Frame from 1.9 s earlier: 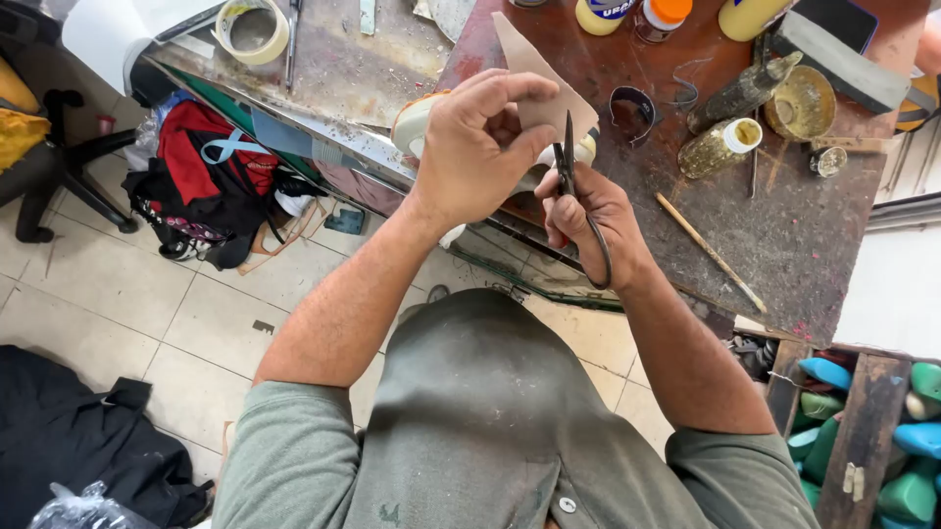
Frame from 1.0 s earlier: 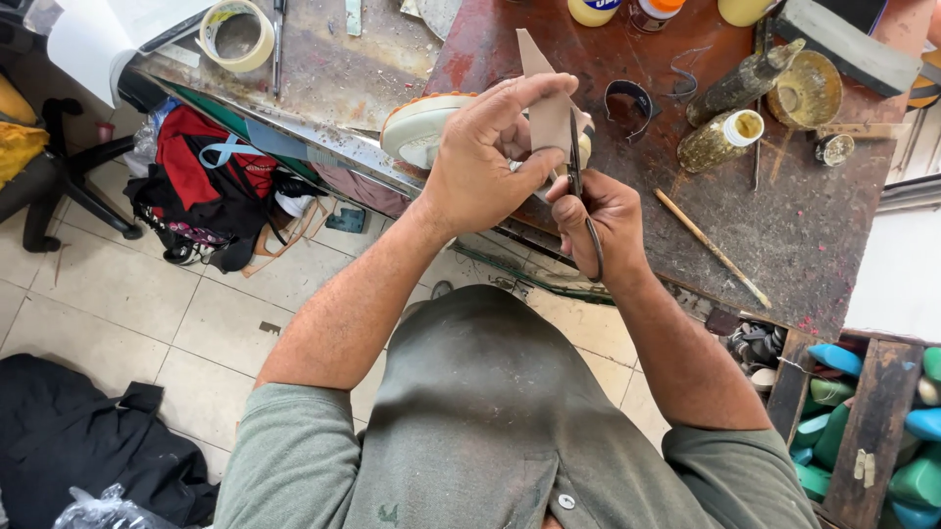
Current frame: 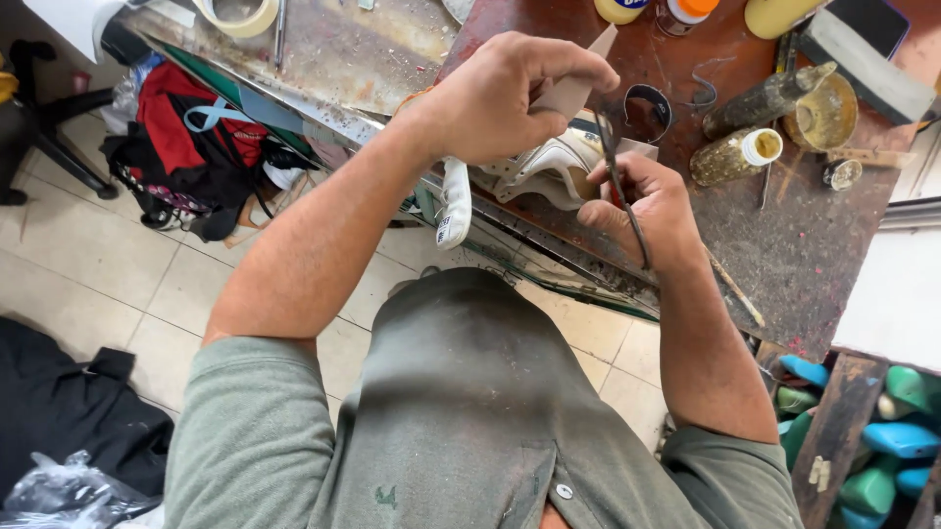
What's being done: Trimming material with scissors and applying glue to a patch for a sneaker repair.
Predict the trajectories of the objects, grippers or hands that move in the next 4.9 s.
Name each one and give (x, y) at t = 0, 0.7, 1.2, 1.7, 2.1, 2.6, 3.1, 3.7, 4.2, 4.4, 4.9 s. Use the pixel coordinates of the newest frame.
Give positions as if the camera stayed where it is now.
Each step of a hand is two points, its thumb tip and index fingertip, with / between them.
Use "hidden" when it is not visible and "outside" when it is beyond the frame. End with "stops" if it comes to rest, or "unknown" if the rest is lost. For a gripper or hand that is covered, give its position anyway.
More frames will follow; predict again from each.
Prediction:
dark metal scissors: (619, 185) (594, 170) (547, 146) (585, 57) (579, 52) (594, 87) (583, 93) (571, 101) stops
small beige patch: (566, 94) (558, 118) (486, 105) (453, 99) (430, 95) (433, 116) (405, 184) (757, 326) (778, 275) (766, 270) (793, 273)
white New Balance sneaker: (537, 159) (537, 159) (537, 159) (537, 159) (544, 108) (507, 150) stops
left hand: (543, 109)/(612, 88) (543, 138)/(605, 107) (472, 112)/(534, 40) (390, 53)/(361, 70) (423, 97)/(411, 79) (434, 107)/(429, 99) (415, 179)/(406, 175) (773, 328)/(808, 313) (811, 273)/(824, 264) (802, 269)/(809, 255) (816, 281)/(828, 230)
right hand: (579, 209)/(594, 188) (551, 197)/(574, 179) (504, 189)/(531, 160) (542, 92)/(580, 55) (536, 67)/(566, 64) (560, 104)/(594, 102) (486, 150)/(510, 113) (833, 348)/(841, 343) (834, 303)/(800, 245) (881, 429)/(843, 379) (889, 400)/(890, 368)

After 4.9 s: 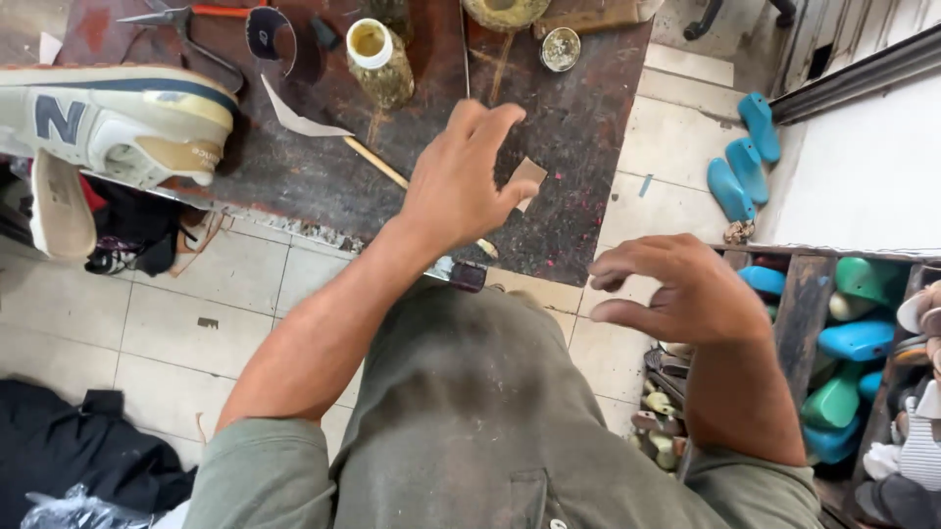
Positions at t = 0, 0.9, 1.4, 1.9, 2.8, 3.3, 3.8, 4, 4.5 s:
white New Balance sneaker: (88, 125) (88, 125) (88, 125) (88, 125) (88, 125) (88, 125) (120, 132) (77, 137) (99, 119)
wooden glue brush: (397, 178) (410, 187) (418, 105) outside outside (557, 125) (271, 360) (301, 383) (265, 370)
open glue bottle with white neck: (379, 63) (379, 63) (379, 63) (379, 63) (392, 50) (376, 87) stops
left hand: (530, 186)/(518, 120) (263, 347)/(231, 314) (258, 336)/(234, 304) (382, 234)/(367, 204) (415, 91)/(344, 43) (180, 212)/(166, 210) (112, 168)/(40, 130) (67, 182)/(10, 170) (95, 210)/(91, 169)
right hand: (593, 316)/(595, 276) (442, 223)/(430, 173) (449, 196)/(441, 194) outside/(395, 7) outside (598, 113)/(569, 115) (267, 363)/(290, 321) (268, 373)/(298, 367) (261, 415)/(248, 352)

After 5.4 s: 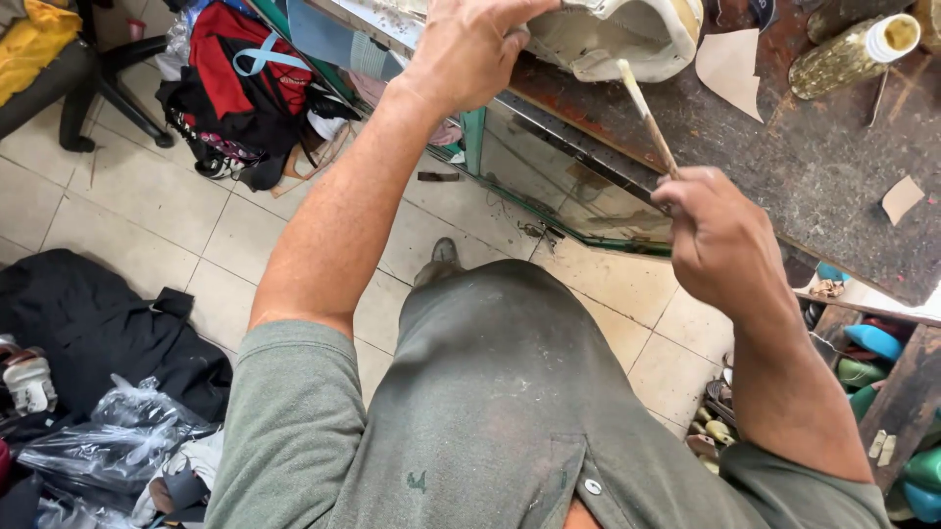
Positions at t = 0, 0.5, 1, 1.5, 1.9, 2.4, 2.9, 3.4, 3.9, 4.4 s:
white New Balance sneaker: (610, 26) outside (571, 23) (547, 109) (545, 118) (546, 128) (519, 127) (527, 131) (521, 122) (513, 126)
wooden glue brush: (662, 150) (560, 68) (531, 65) hidden hidden hidden hidden hidden hidden hidden
left hand: (524, 35)/outside (512, 21)/(555, 15) (499, 50)/outside (463, 115)/(483, 78) (458, 128)/(478, 93) (461, 131)/(480, 105) (475, 198)/(486, 96) (485, 189)/(477, 109) (477, 181)/(464, 105) (470, 189)/(462, 109)
right hand: (679, 209)/(652, 200) (612, 122)/(602, 79) (595, 106)/(585, 78) (583, 154)/(579, 148) (569, 166)/(573, 166) (561, 168)/(561, 154) (596, 168)/(560, 157) (543, 210)/(559, 171) (543, 223)/(559, 184) (524, 227)/(554, 180)

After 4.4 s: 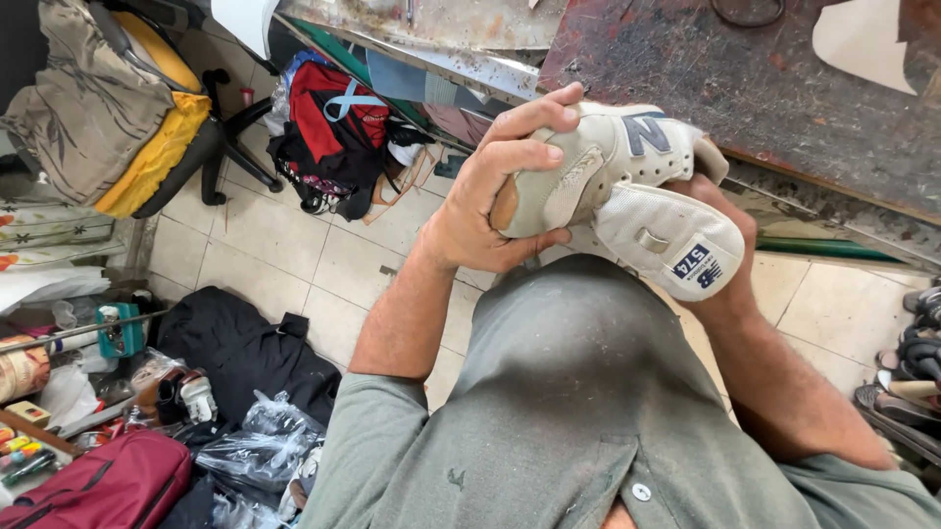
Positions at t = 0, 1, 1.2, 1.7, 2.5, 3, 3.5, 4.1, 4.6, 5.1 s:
white New Balance sneaker: (610, 162) (471, 46) outside (615, 33) (651, 86) (651, 86) (651, 86) (651, 86) (651, 86) (653, 41)
wooden glue brush: hidden (842, 108) (795, 126) (847, 155) stops
left hand: (568, 228)/(558, 158) (465, 128)/(386, 49) (549, 57)/(479, 2) (595, 116)/(528, 75) outside outside outside outside outside (597, 50)/(548, 41)
right hand: (622, 248)/(652, 195) (854, 143)/(859, 127) (796, 135)/(795, 129) outside outside outside outside outside unknown

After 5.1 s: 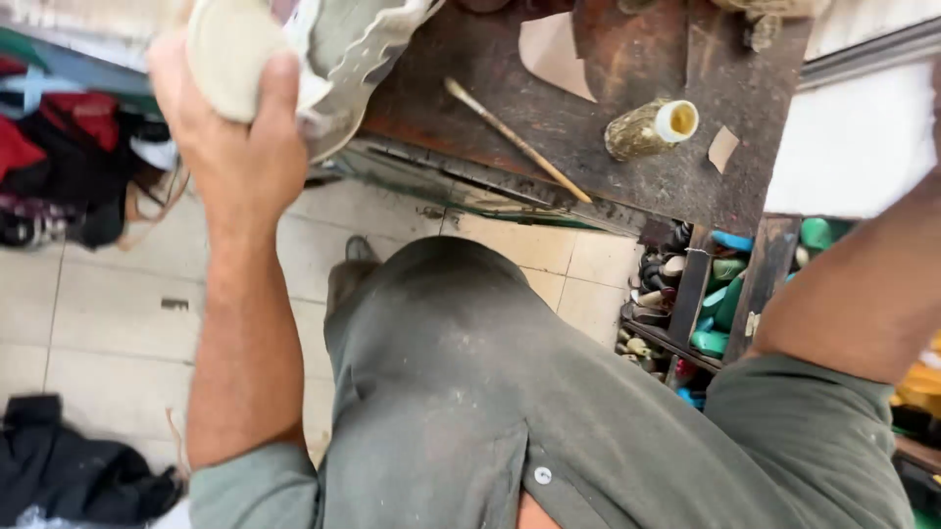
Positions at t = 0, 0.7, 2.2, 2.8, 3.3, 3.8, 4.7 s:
white New Balance sneaker: (316, 59) (280, 99) (310, 134) (385, 126) (395, 134) stops
left hand: (283, 55)/(214, 39) (326, 170)/(310, 158) (316, 276)/(308, 200) (336, 119)/(343, 84) (336, 124)/(349, 95) (337, 116)/(352, 89) (335, 111)/(352, 85)
right hand: (890, 114)/(879, 114) (405, 104)/(399, 79) (412, 178)/(382, 191) (448, 164)/(408, 87) (462, 160)/(421, 90) (432, 210)/(375, 191) (414, 213)/(352, 148)

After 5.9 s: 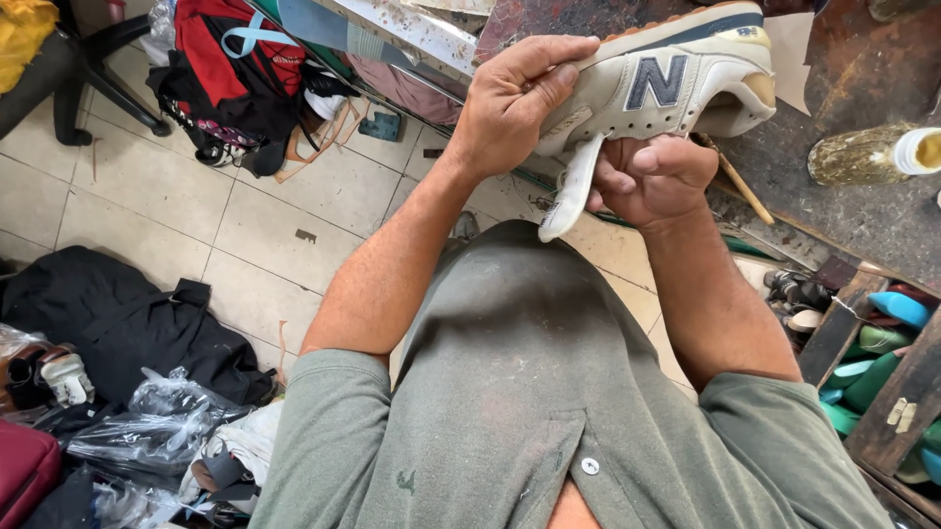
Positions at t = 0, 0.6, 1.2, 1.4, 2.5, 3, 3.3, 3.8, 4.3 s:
right hand: (649, 159)/(611, 129) (657, 144)/(633, 72) (623, 166)/(597, 91) (607, 182)/(569, 105) (610, 175)/(567, 94) (649, 146)/(616, 80) (626, 180)/(568, 116) (614, 178)/(563, 118) (635, 147)/(604, 117)

